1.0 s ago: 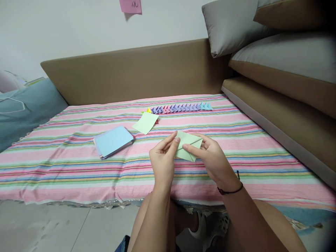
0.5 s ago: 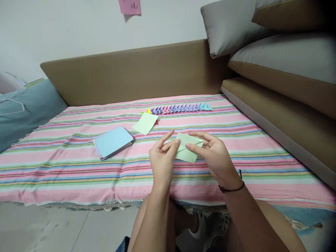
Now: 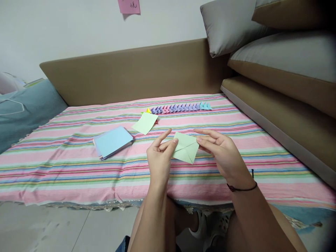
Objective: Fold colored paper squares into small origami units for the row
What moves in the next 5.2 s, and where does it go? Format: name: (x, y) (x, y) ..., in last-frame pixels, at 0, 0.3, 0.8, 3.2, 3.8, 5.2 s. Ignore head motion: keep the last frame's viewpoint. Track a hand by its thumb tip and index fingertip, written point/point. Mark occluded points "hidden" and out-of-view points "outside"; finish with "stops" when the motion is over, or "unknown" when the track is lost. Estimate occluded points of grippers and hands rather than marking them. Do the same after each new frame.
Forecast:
left hand: (178, 139)/(168, 129) (178, 139)/(169, 129) (191, 145)/(178, 131) (184, 145)/(181, 140) (188, 154)/(184, 147) (182, 145)/(180, 141)
right hand: (196, 137)/(194, 130) (202, 133)/(195, 128) (189, 143)/(189, 143) (205, 145)/(206, 126) (187, 152)/(187, 140) (196, 150)/(187, 148)

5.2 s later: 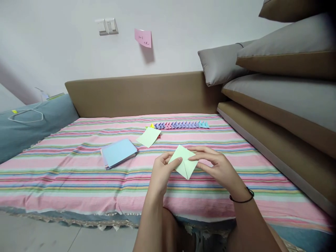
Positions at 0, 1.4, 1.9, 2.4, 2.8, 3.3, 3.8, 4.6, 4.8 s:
light green folded origami paper: (184, 162) (187, 158) (186, 157) (192, 159) (190, 159) (190, 159) (189, 160) (187, 162) (187, 165)
left hand: (183, 157)/(181, 154) (190, 159)/(186, 150) (189, 158)/(185, 150) (193, 164)/(190, 152) (195, 165)/(192, 154) (196, 163)/(191, 152) (195, 162)/(185, 147) (196, 164)/(188, 153) (194, 161)/(190, 158)

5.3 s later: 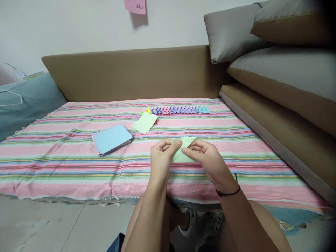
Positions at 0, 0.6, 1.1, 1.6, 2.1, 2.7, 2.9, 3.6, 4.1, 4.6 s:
light green folded origami paper: (183, 150) (183, 152) (183, 152) (183, 151) (183, 148) (189, 150) (190, 151) (189, 147) (202, 151) (198, 152)
left hand: (183, 141)/(177, 148) (183, 142)/(177, 148) (184, 143)/(178, 148) (183, 143)/(177, 148) (182, 141)/(177, 146) (179, 142)/(181, 147) (187, 148)/(184, 139) (182, 142)/(180, 144) (175, 149)/(176, 149) (184, 151)/(188, 152)
right hand: (182, 150)/(187, 151) (185, 143)/(190, 153) (192, 138)/(189, 153) (197, 137)/(196, 148) (184, 145)/(188, 147) (190, 148)/(191, 146) (189, 149)/(188, 148) (188, 144)/(190, 133) (198, 153)/(199, 134) (194, 152)/(195, 134)

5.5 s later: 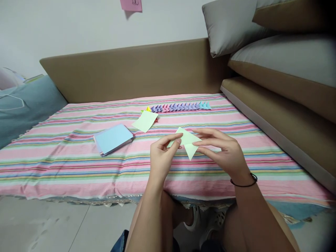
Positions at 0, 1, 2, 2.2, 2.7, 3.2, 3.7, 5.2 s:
light green folded origami paper: (187, 142) (186, 141) (179, 143) (180, 144) (182, 145) (184, 146) (183, 145) (181, 143)
left hand: (183, 140)/(184, 135) (185, 139)/(177, 127) (179, 136)/(176, 140) (179, 136)/(177, 141) (182, 137)/(179, 140) (183, 138)/(181, 141) (182, 138)/(180, 142) (180, 137)/(176, 139)
right hand: (198, 146)/(193, 145) (195, 140)/(197, 142) (179, 146)/(181, 151) (181, 145)/(184, 152) (186, 142)/(195, 153) (192, 139)/(202, 148) (201, 131)/(196, 145) (187, 140)/(191, 144)

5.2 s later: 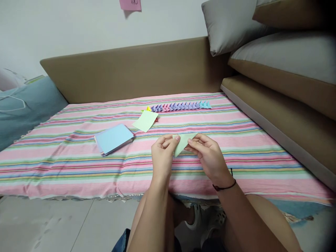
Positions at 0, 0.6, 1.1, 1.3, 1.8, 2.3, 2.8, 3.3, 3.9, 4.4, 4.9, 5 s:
light green folded origami paper: (182, 142) (182, 143) (182, 143) (182, 142) (181, 143) (184, 141) (185, 141) (185, 141) (184, 140) (184, 136) (187, 137) (186, 137)
left hand: (180, 136)/(177, 138) (182, 137)/(177, 138) (181, 137)/(177, 139) (180, 136)/(176, 139) (179, 136)/(175, 139) (184, 137)/(184, 134) (187, 138)/(186, 131) (186, 136)/(186, 130) (185, 137)/(185, 130) (188, 139)/(186, 131) (188, 140)/(189, 132) (188, 141)/(189, 132)
right hand: (188, 139)/(192, 143) (195, 136)/(195, 137) (194, 136)/(190, 136) (185, 146)/(189, 145) (191, 137)/(186, 140) (185, 144)/(185, 136) (187, 143)/(186, 136) (187, 142)/(186, 134) (187, 145)/(184, 136) (188, 145)/(181, 138) (191, 143)/(186, 135) (189, 142)/(186, 136)

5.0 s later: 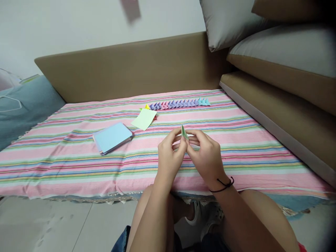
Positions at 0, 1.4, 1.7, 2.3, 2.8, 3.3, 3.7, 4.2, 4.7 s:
light green folded origami paper: (184, 134) (192, 141) (198, 139) (206, 141) (207, 141) (193, 138) (196, 141) (197, 141) (200, 143)
left hand: (186, 138)/(187, 129) (182, 144)/(192, 131) (191, 145)/(197, 129) (195, 147)/(203, 134) (195, 147)/(205, 135) (183, 140)/(193, 131) (189, 137)/(188, 130) (194, 142)/(185, 131) (188, 137)/(190, 139)
right hand: (187, 140)/(184, 134) (194, 138)/(191, 130) (198, 136)/(197, 130) (201, 136)/(198, 127) (203, 136)/(200, 128) (196, 138)/(197, 123) (192, 137)/(191, 126) (192, 140)/(190, 132) (189, 139)/(189, 137)

